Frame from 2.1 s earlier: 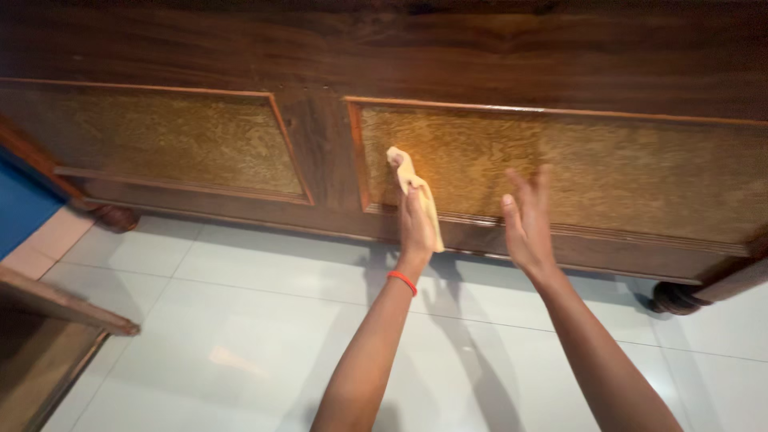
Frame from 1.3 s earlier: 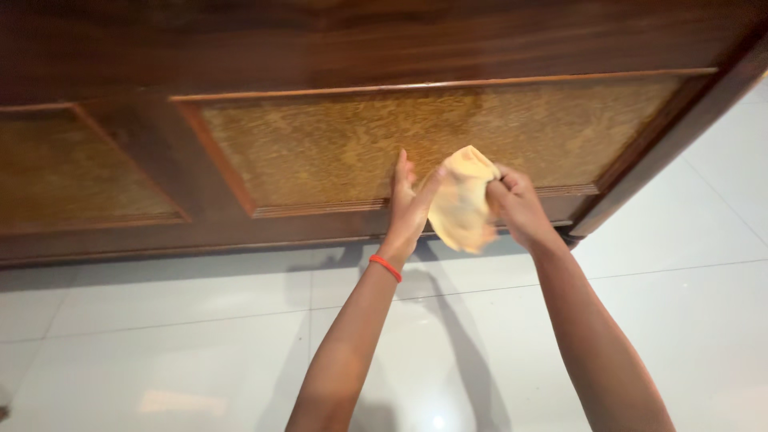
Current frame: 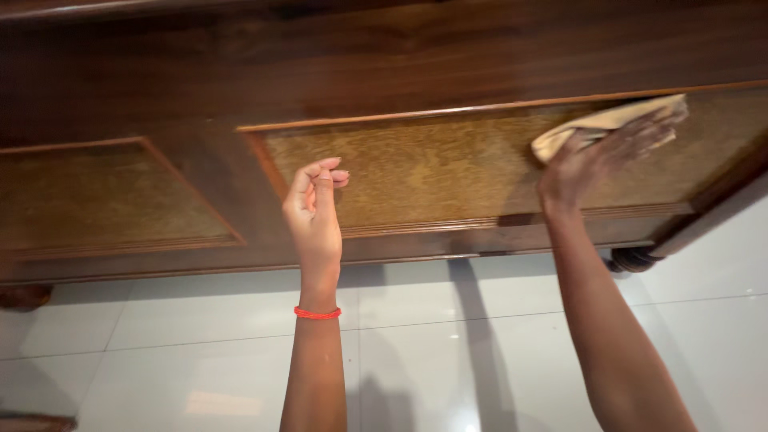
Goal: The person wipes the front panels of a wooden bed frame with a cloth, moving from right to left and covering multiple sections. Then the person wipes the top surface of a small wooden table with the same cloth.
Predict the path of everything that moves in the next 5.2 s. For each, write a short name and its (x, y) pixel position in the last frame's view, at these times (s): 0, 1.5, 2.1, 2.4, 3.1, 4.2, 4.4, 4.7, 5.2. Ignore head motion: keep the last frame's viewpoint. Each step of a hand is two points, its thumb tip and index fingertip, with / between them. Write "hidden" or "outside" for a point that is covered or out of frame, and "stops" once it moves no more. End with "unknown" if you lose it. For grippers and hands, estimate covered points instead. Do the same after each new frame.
pale yellow cloth: (610, 124) (461, 170) (691, 136) (719, 162) (471, 129) (402, 189) (474, 180) (563, 178) (691, 196)
left hand: (324, 171)/(339, 164) (327, 201)/(320, 180) (404, 194)/(345, 158) (406, 197)/(347, 159) (270, 205)/(237, 170) (307, 207)/(281, 179) (359, 209)/(324, 175) (399, 208)/(335, 175) (404, 217)/(338, 182)
right hand: (580, 138)/(651, 132) (444, 191)/(443, 156) (652, 159)/(690, 125) (687, 180)/(744, 151) (430, 146)/(460, 107) (394, 220)/(374, 192) (452, 209)/(444, 178) (524, 205)/(541, 172) (654, 203)/(709, 187)

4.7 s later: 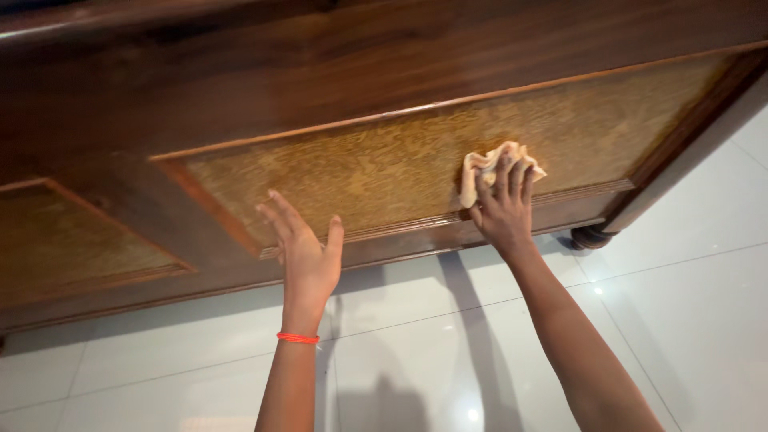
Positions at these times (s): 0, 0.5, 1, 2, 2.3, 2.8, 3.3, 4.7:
pale yellow cloth: (498, 169) (610, 172) (560, 119) (290, 216) (323, 202) (518, 143) (625, 163) (287, 192)
left hand: (338, 219)/(269, 193) (347, 227)/(273, 200) (312, 246)/(270, 212) (221, 247)/(198, 222) (261, 237)/(233, 208) (345, 213)/(275, 181) (359, 217)/(291, 187) (196, 246)/(143, 222)
right hand: (468, 199)/(477, 166) (581, 182)/(624, 162) (519, 138)/(561, 114) (295, 245)/(261, 221) (329, 231)/(296, 208) (479, 173)/(498, 136) (595, 174)/(638, 152) (281, 225)/(252, 196)

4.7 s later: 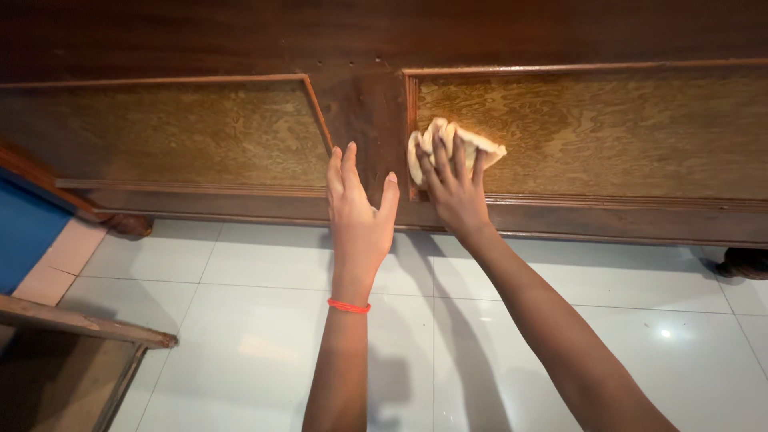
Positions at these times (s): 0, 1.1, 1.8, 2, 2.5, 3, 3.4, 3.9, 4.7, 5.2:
pale yellow cloth: (451, 149) (718, 231) outside outside outside outside outside (538, 18) (361, 60) (391, 214)
left hand: (392, 177)/(350, 144) (534, 166)/(491, 130) (586, 146)/(562, 117) (596, 139)/(572, 115) (603, 139)/(582, 116) (604, 121)/(593, 101) (507, 146)/(505, 118) (339, 134)/(320, 113) (297, 157)/(294, 138) (283, 148)/(284, 128)
right hand: (432, 180)/(420, 145) (702, 252)/(690, 225) outside outside outside outside outside (474, 64)/(482, 5) (326, 110)/(318, 59) (384, 236)/(357, 219)

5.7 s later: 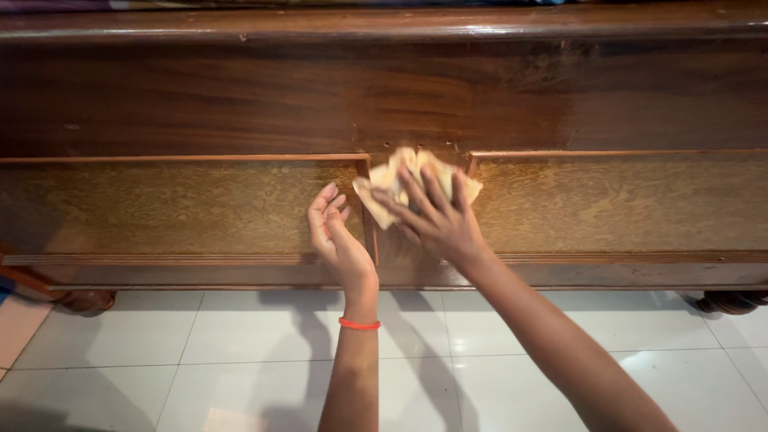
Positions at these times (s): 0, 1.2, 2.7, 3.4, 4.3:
pale yellow cloth: (415, 184) (714, 97) outside (574, 97) (212, 101)
left hand: (330, 210)/(335, 187) (535, 214)/(517, 168) (552, 216)/(507, 172) (513, 238)/(483, 186) (333, 245)/(277, 214)
right hand: (393, 220)/(376, 191) (633, 132)/(651, 80) outside (505, 128)/(528, 72) (207, 167)/(149, 115)

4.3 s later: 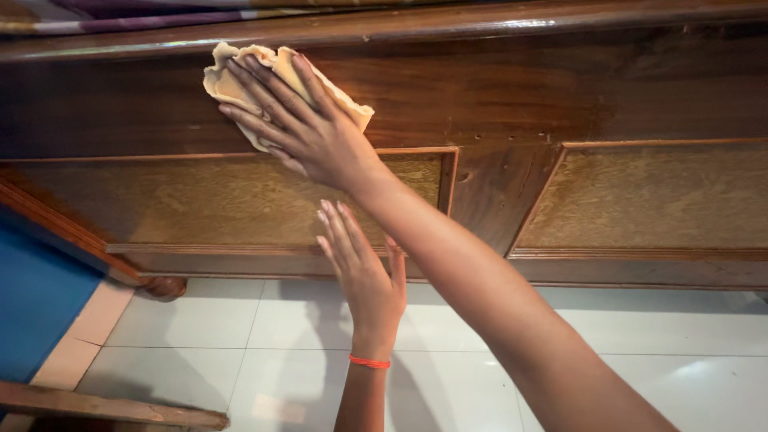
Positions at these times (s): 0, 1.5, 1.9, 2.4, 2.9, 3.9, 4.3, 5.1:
pale yellow cloth: (278, 94) (617, 69) outside outside outside outside outside (668, 74)
left hand: (394, 237)/(340, 205) (576, 215)/(557, 162) (612, 204)/(574, 161) (631, 201)/(597, 160) (620, 209)/(590, 164) outside outside (697, 89)/(743, 19)
right hand: (271, 159)/(224, 109) (558, 134)/(555, 80) (725, 127)/(737, 69) outside outside outside outside outside

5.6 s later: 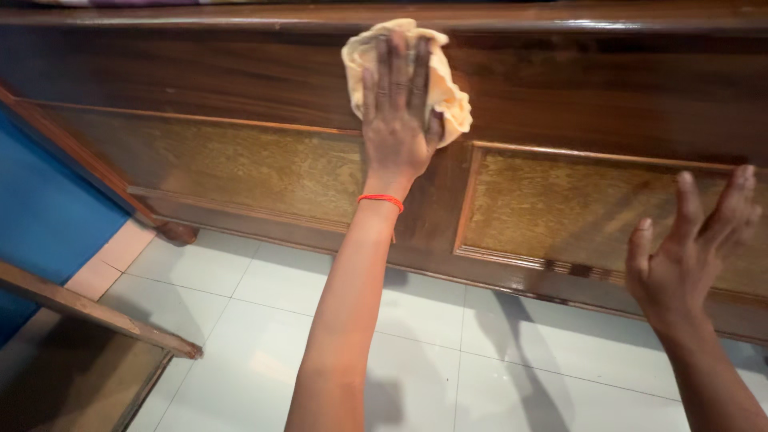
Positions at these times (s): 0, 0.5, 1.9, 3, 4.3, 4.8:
pale yellow cloth: (404, 82) (258, 66) (418, 249) outside outside (662, 90)
left hand: (435, 104)/(421, 48) (281, 71)/(228, 50) (440, 267)/(423, 242) outside outside (658, 133)/(730, 88)
right hand: (650, 220)/(690, 180) (655, 217)/(689, 178) (665, 231)/(704, 191) outside outside (713, 211)/outside

